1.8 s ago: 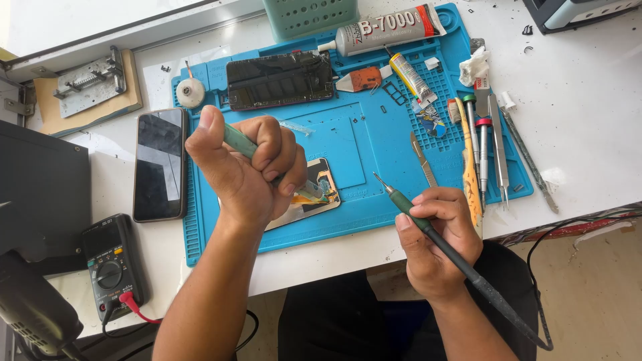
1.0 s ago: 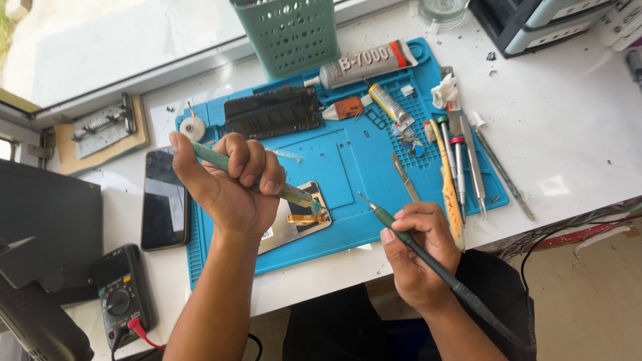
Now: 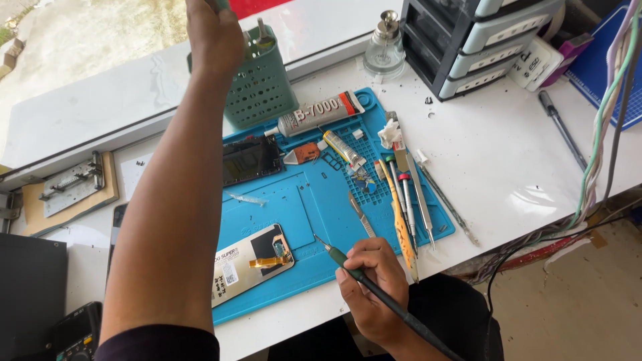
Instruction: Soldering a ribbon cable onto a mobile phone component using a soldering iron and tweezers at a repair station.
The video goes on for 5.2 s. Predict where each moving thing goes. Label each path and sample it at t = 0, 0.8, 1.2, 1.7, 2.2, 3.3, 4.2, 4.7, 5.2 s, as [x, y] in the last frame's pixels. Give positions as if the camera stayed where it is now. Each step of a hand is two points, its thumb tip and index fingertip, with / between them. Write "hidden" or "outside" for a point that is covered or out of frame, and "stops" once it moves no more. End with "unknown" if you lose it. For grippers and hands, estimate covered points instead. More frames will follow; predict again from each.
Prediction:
green and black soldering iron: [383, 298] [378, 298] [367, 298] [350, 301] [349, 304] stops
left hand: [219, 23]/[223, 2] [270, 261]/[265, 268] [266, 266]/[261, 273] stops
right hand: [342, 272]/[347, 267] [341, 275]/[348, 271] [330, 281]/[337, 275] [311, 285]/[318, 277] [308, 287]/[315, 276] [307, 287]/[314, 277] stops

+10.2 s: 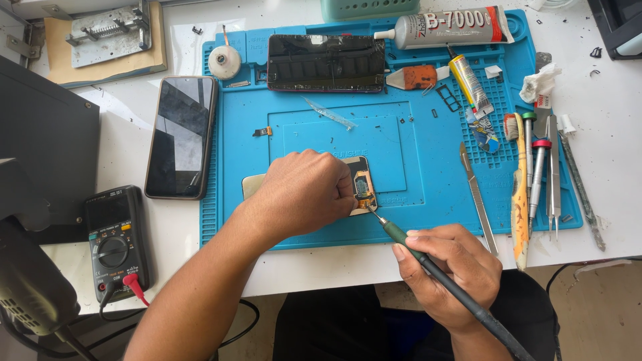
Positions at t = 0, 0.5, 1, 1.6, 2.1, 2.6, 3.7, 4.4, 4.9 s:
green and black soldering iron: [443, 280] [443, 279] [442, 277] [444, 277] [437, 279] [430, 280] [389, 287] [377, 292] [369, 292]
left hand: [342, 199]/[337, 209] [341, 198]/[336, 209] [341, 199]/[338, 210] [338, 199]/[337, 209] [338, 197]/[325, 207] stops
right hand: [397, 246]/[410, 239] [397, 245]/[411, 238] [397, 246]/[411, 239] [403, 247]/[418, 241] [402, 249]/[415, 245] [391, 247]/[406, 243] [375, 248]/[372, 257] [369, 250]/[359, 258] [356, 251]/[351, 261]

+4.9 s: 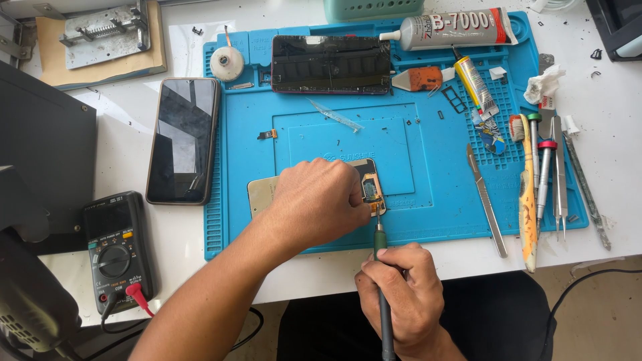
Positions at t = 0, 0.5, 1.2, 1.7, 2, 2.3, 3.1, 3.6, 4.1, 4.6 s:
green and black soldering iron: [383, 296] [385, 294] [388, 296] [487, 260] [472, 240] [466, 229] [461, 223] [450, 234] [442, 230] [438, 224]
left hand: [350, 208]/[334, 215] [348, 209]/[334, 212] [350, 208]/[333, 212] [348, 204]/[334, 216] [344, 212]/[334, 216] [334, 204]/[335, 217] [341, 189]/[330, 207] [370, 178]/[345, 199] [382, 171]/[365, 194] [381, 165]/[362, 183]
right hand: [368, 254]/[363, 265] [373, 251]/[365, 263] [377, 256]/[369, 266] [489, 274]/[480, 228] [485, 248]/[474, 227] [489, 232]/[453, 200] [459, 224]/[467, 199] [443, 232]/[446, 205] [438, 229]/[439, 206] [430, 226]/[437, 200]

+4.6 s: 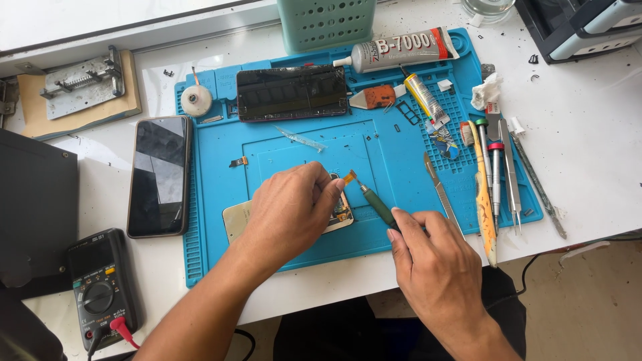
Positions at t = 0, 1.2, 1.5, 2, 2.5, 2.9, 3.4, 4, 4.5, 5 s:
metal tweezers: [512, 175] [512, 175] [512, 175] [509, 171] [561, 134] [434, 103] [378, 97] [382, 96] [379, 101] [378, 102]
left hand: [340, 181]/[326, 199] [332, 168]/[324, 187] [335, 169]/[329, 187] [336, 167]/[334, 181] [334, 166]/[328, 185] [333, 162]/[331, 180] [340, 163]/[334, 179] [336, 159]/[333, 178] [337, 161]/[329, 187] [338, 162]/[330, 186]
right hand: [393, 233]/[396, 208] [494, 188]/[489, 177] [541, 195]/[537, 186] [511, 183]/[515, 188] [548, 156]/[547, 158] [421, 117]/[426, 90] [361, 112]/[367, 103] [362, 114]/[368, 107] [361, 116]/[363, 111] [360, 117]/[361, 112]

